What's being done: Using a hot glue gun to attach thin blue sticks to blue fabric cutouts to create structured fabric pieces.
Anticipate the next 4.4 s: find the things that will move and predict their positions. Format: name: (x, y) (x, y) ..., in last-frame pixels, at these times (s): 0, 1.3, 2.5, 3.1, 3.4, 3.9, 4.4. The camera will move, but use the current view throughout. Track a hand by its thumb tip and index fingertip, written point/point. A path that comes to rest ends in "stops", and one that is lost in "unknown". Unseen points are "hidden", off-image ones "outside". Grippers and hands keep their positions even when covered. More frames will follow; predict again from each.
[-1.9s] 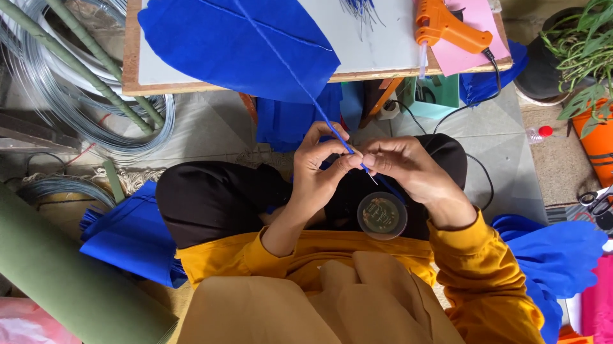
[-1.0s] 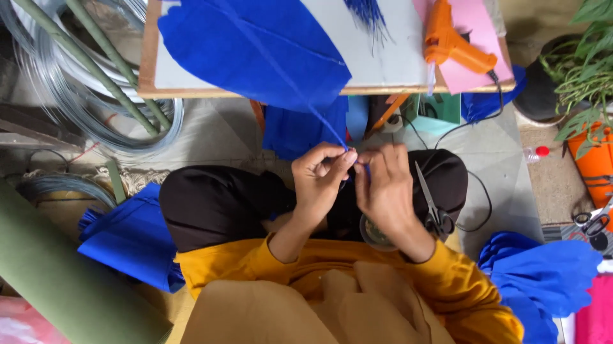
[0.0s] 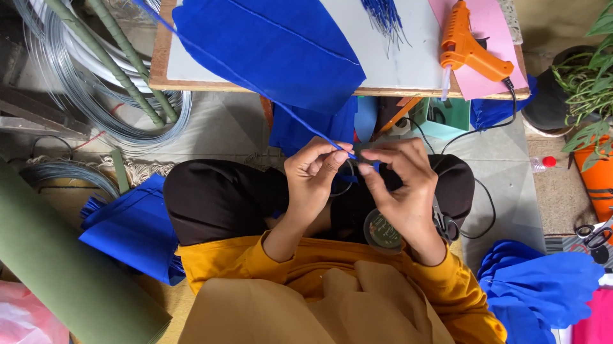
orange hot glue gun: (466, 48) (476, 27) (518, 18) outside outside (463, 140) (462, 141)
thin blue wrapped stick: (254, 88) (270, 54) outside outside (401, 8) (243, 27) (230, 39)
pink paper sheet: (481, 46) (470, 23) (497, 31) (484, 39) stops
narrow blue fabric strip: (376, 166) (392, 188) stops
left hand: (345, 151)/(348, 149) (330, 115)/(336, 116) (415, 27)/(412, 26) (483, 38)/(482, 49) (445, 46)/(448, 43) (384, 77)/(389, 75) (386, 81)/(392, 74)
right hand: (360, 160)/(360, 151) (488, 64)/(505, 18) (514, 34)/(531, 30) outside (602, 124)/(595, 116) (431, 159)/(448, 150) (445, 159)/(460, 148)

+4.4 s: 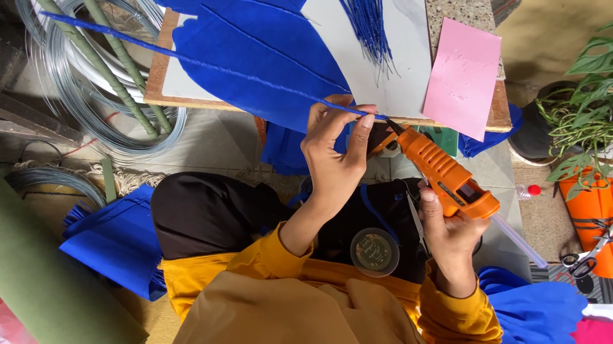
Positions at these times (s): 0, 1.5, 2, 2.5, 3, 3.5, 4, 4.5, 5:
orange hot glue gun: (443, 174) (448, 178) (454, 181) (568, 122) (462, 81) stops
thin blue wrapped stick: (220, 69) (230, 82) (245, 73) (276, 83) (238, 98) (260, 93) (251, 89) (204, 148) (202, 160)
left hand: (368, 115)/(374, 110) (375, 121)/(379, 115) (373, 121)/(376, 117) (373, 136)/(372, 131) (338, 140)/(343, 142) (354, 152)/(361, 151) (352, 151)/(353, 150) (347, 152)/(347, 150) (336, 154)/(340, 150)
right hand: (427, 189)/(441, 180) (435, 194)/(451, 187) (431, 198)/(443, 184) (547, 154)/(523, 119) (477, 107)/(482, 67) (404, 173)/(373, 152) (392, 179)/(363, 155) (369, 188)/(354, 152) (390, 179)/(372, 155)

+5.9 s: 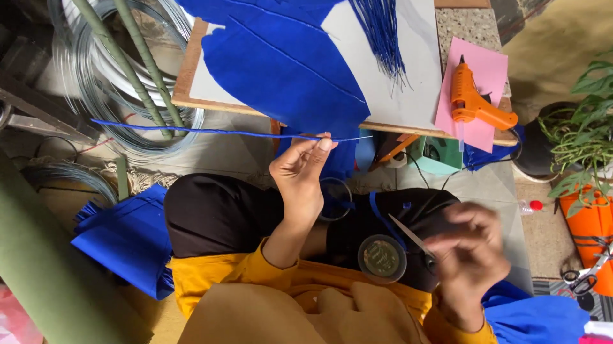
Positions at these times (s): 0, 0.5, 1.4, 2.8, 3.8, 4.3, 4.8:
thin blue wrapped stick: (230, 132) (259, 110) (267, 108) hidden (282, 83) (280, 87) (284, 80)
thin blue wrapped stick: (268, 11) (268, 11) (268, 11) (268, 11) (268, 11) (268, 11) (226, 9)
left hand: (330, 145)/(327, 147) (343, 158)/(346, 164) (336, 176)/(344, 178) (283, 95)/(265, 74) (274, 82)/(259, 59) (272, 85)/(256, 61) (274, 74)/(256, 53)
right hand: (431, 242)/(429, 241) (451, 236)/(436, 254) (388, 200)/(386, 222) (358, 111)/(366, 100) (366, 109)/(360, 110) (311, 35)/(305, 8) (288, 30)/(290, 30)

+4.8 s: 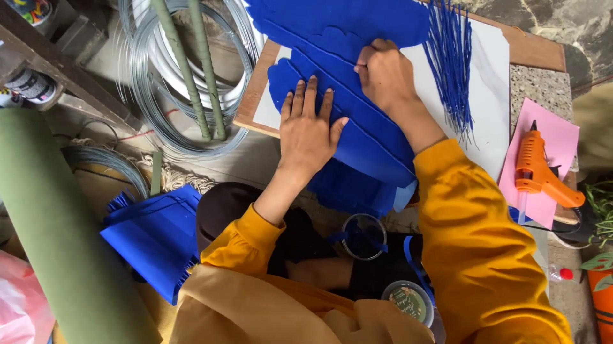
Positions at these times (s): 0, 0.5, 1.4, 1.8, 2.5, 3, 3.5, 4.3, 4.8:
thin blue wrapped stick: (352, 94) (352, 94) (352, 94) (369, 100) (381, 101) stops
thin blue wrapped stick: (311, 43) (398, 88) (389, 96) (423, 117) stops
blue fabric petal cutout: (345, 107) (345, 107) (345, 107) (345, 107) (366, 105) (361, 106) (364, 99) stops
left hand: (347, 116)/(329, 89) (349, 115)/(323, 93) (340, 114)/(315, 88) (343, 120)/(326, 91) (338, 124)/(320, 104) (327, 116)/(322, 94) (328, 115)/(328, 92) (337, 120)/(331, 93) (336, 121)/(331, 96)
right hand: (360, 67)/(363, 67) (436, 129)/(436, 128) (415, 134)/(410, 129) (412, 145)/(414, 130) (435, 160)/(418, 149) (453, 160)/(440, 146) (435, 174)/(435, 169) stops

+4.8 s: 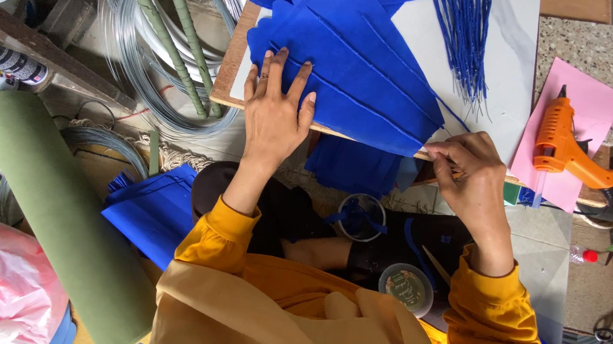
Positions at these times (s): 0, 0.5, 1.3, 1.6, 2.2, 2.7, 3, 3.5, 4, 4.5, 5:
orange hot glue gun: (564, 143) (564, 143) (564, 143) (564, 143) (574, 135) (570, 128) (568, 123) outside outside outside (599, 166)
thin blue wrapped stick: (350, 97) (373, 94) (369, 90) (387, 103) (379, 99) stops
pink paper sheet: (565, 134) (565, 134) (565, 134) (565, 134) (565, 134) outside (557, 121) (576, 137) outside stops
left hand: (312, 92)/(308, 62) (317, 92)/(312, 63) (318, 89)/(313, 61) (334, 80)/(317, 67) (326, 83)/(314, 67) (323, 89)/(310, 64) (326, 90)/(314, 66) (330, 92)/(317, 65) (333, 90)/(304, 56) (425, 124)/(432, 123) (604, 199)/(553, 148)
right hand: (433, 150)/(426, 147) (441, 151)/(443, 136) (438, 148)/(443, 144) (438, 160)/(450, 145) (586, 176)/(606, 139) outside (556, 153)/(589, 132) (542, 148)/outside outside outside outside/(603, 183)

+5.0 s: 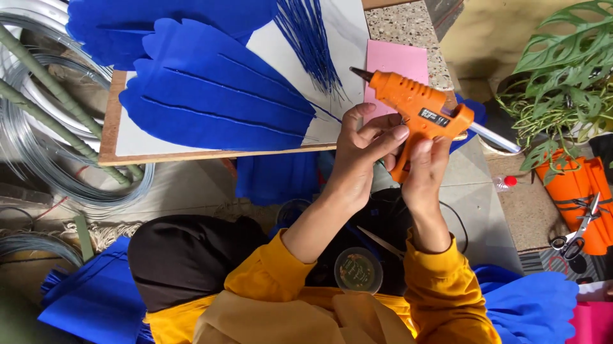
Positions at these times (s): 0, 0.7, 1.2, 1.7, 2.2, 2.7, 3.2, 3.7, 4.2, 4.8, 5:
orange hot glue gun: (418, 110) (412, 124) (419, 132) (424, 134) (423, 138) (472, 134) (542, 136) (433, 85) (410, 83) (373, 78) (393, 90)
thin blue wrapped stick: (225, 118) (225, 118) (225, 118) (225, 118) (225, 118) (225, 118) (225, 118) (214, 121) (153, 132) (122, 119) (122, 119)
thin blue wrapped stick: (292, 92) (292, 92) (292, 92) (292, 92) (292, 92) (292, 92) (292, 92) (292, 92) (292, 92) (283, 115) (293, 116)
blue fabric petal cutout: (216, 89) (216, 89) (216, 89) (216, 89) (216, 89) (216, 89) (216, 89) (209, 93) (186, 107) stops
left hand: (404, 132)/(373, 108) (401, 134)/(372, 107) (394, 152)/(356, 111) (408, 148)/(371, 109) (414, 150)/(379, 107) (391, 149)/(359, 107) (316, 152)/(303, 128) (228, 133)/(208, 112) (183, 148)/(167, 120) (219, 119)/(224, 111) (251, 109)/(260, 112)
right hand: (438, 143)/(424, 121) (413, 152)/(413, 126) (426, 155)/(420, 139) (428, 163)/(428, 136) (422, 168)/(424, 144) (473, 166)/(474, 143) (502, 156)/(504, 144) (409, 104)/(426, 113) unknown

